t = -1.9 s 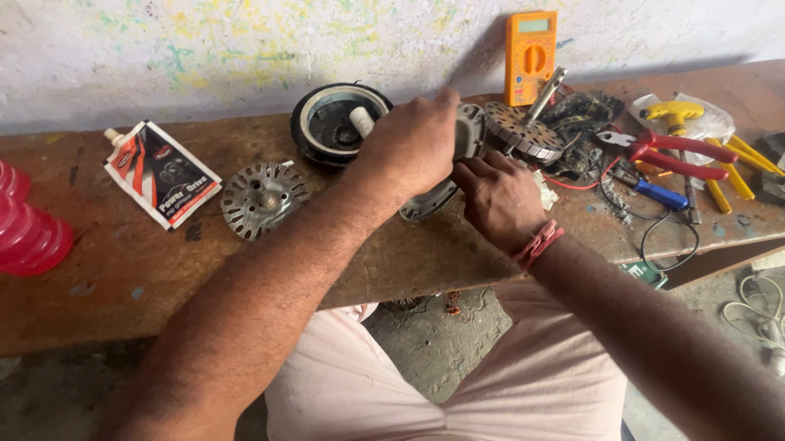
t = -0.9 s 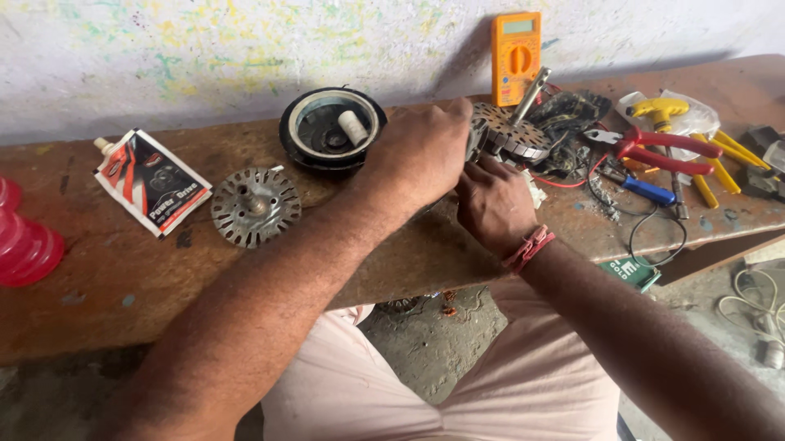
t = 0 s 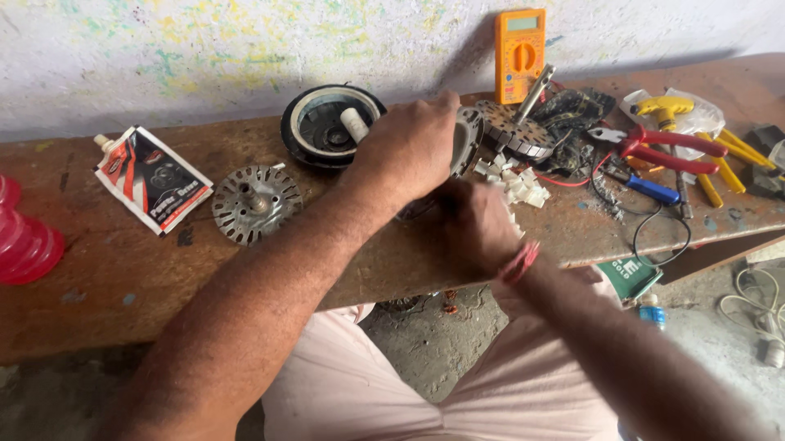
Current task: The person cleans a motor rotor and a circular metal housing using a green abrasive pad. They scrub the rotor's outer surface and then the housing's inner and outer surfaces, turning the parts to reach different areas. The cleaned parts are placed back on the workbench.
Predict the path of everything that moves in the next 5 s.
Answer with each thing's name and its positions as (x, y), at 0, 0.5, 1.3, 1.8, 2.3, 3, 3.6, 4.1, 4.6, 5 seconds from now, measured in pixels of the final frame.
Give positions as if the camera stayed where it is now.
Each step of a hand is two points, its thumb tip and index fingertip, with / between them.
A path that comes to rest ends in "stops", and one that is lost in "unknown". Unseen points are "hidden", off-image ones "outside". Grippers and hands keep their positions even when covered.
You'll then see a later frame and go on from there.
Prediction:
round grey metal housing: (444, 162) (434, 163) (438, 166) (439, 187) (399, 158) (434, 168) (435, 160) (453, 158) stops
small green abrasive pad: hidden hidden (587, 187) (587, 192) (584, 190) (548, 206) hidden hidden hidden hidden
left hand: (443, 136)/(440, 111) (451, 147)/(449, 107) (431, 158)/(443, 139) (415, 181)/(440, 156) (408, 150)/(390, 117) (433, 149)/(431, 105) (436, 139)/(432, 95) (440, 139)/(439, 116) (450, 138)/(441, 118) (443, 134)/(443, 114)
right hand: (443, 201)/(427, 195) (457, 359)/(440, 361) (585, 184)/(596, 171) (584, 193)/(597, 178) (582, 195)/(593, 179) (544, 214)/(543, 198) (460, 199)/(450, 180) (448, 211)/(430, 198) (432, 209)/(424, 198) (434, 213)/(423, 202)

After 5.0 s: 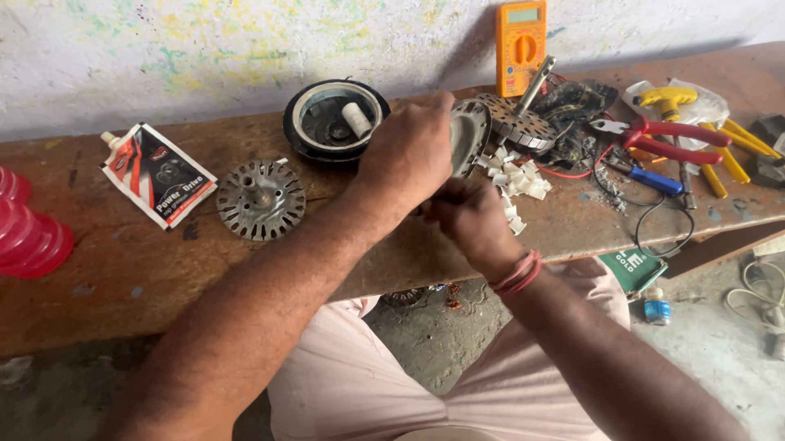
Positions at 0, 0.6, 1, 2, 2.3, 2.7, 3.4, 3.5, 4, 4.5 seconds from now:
round grey metal housing: (453, 153) (457, 153) (455, 154) (449, 158) (454, 154) (455, 154) (456, 154) (451, 155) (449, 152) (446, 208)
left hand: (444, 128)/(444, 108) (449, 138)/(443, 114) (449, 137)/(440, 117) (440, 138)/(439, 112) (447, 137)/(438, 109) (449, 133)/(440, 119) (448, 139)/(437, 117) (447, 138)/(437, 117) (427, 145)/(428, 115) (440, 200)/(450, 183)
right hand: (436, 207)/(425, 197) (433, 210)/(424, 204) (461, 196)/(447, 178) (473, 168)/(459, 164) (433, 204)/(420, 197) (456, 201)/(440, 185) (427, 212)/(418, 205) (436, 208)/(422, 199) (458, 199)/(453, 186) (561, 181)/(562, 169)

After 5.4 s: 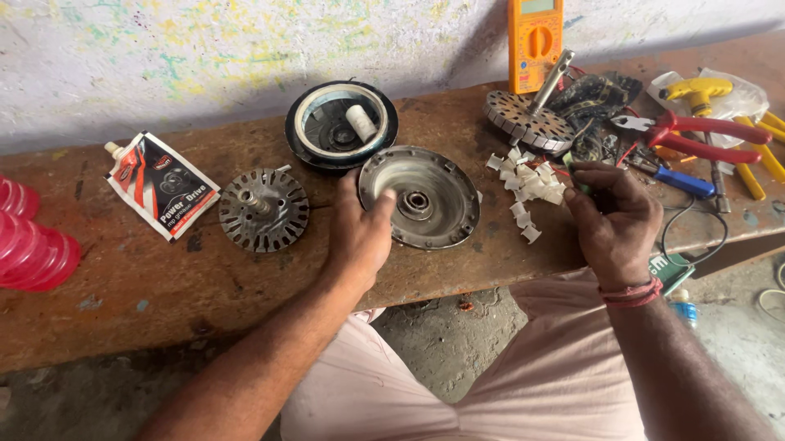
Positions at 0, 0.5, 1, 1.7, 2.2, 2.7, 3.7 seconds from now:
round grey metal housing: (418, 198) (423, 218) (424, 219) (419, 216) (416, 213) (413, 218) (413, 219)
small green abrasive pad: (581, 184) (580, 186) (395, 201) hidden hidden hidden hidden
left hand: (388, 190)/(369, 170) (377, 219)/(358, 195) (406, 193)/(410, 186) (432, 221)/(429, 223) (424, 211)/(422, 215) (434, 219)/(430, 224) (428, 221)/(423, 223)
right hand: (573, 191)/(577, 176) (580, 191)/(580, 185) (478, 196)/(469, 191) (473, 194)/(469, 182) (471, 197)/(469, 181) (476, 199)/(470, 179) (479, 209)/(472, 196)

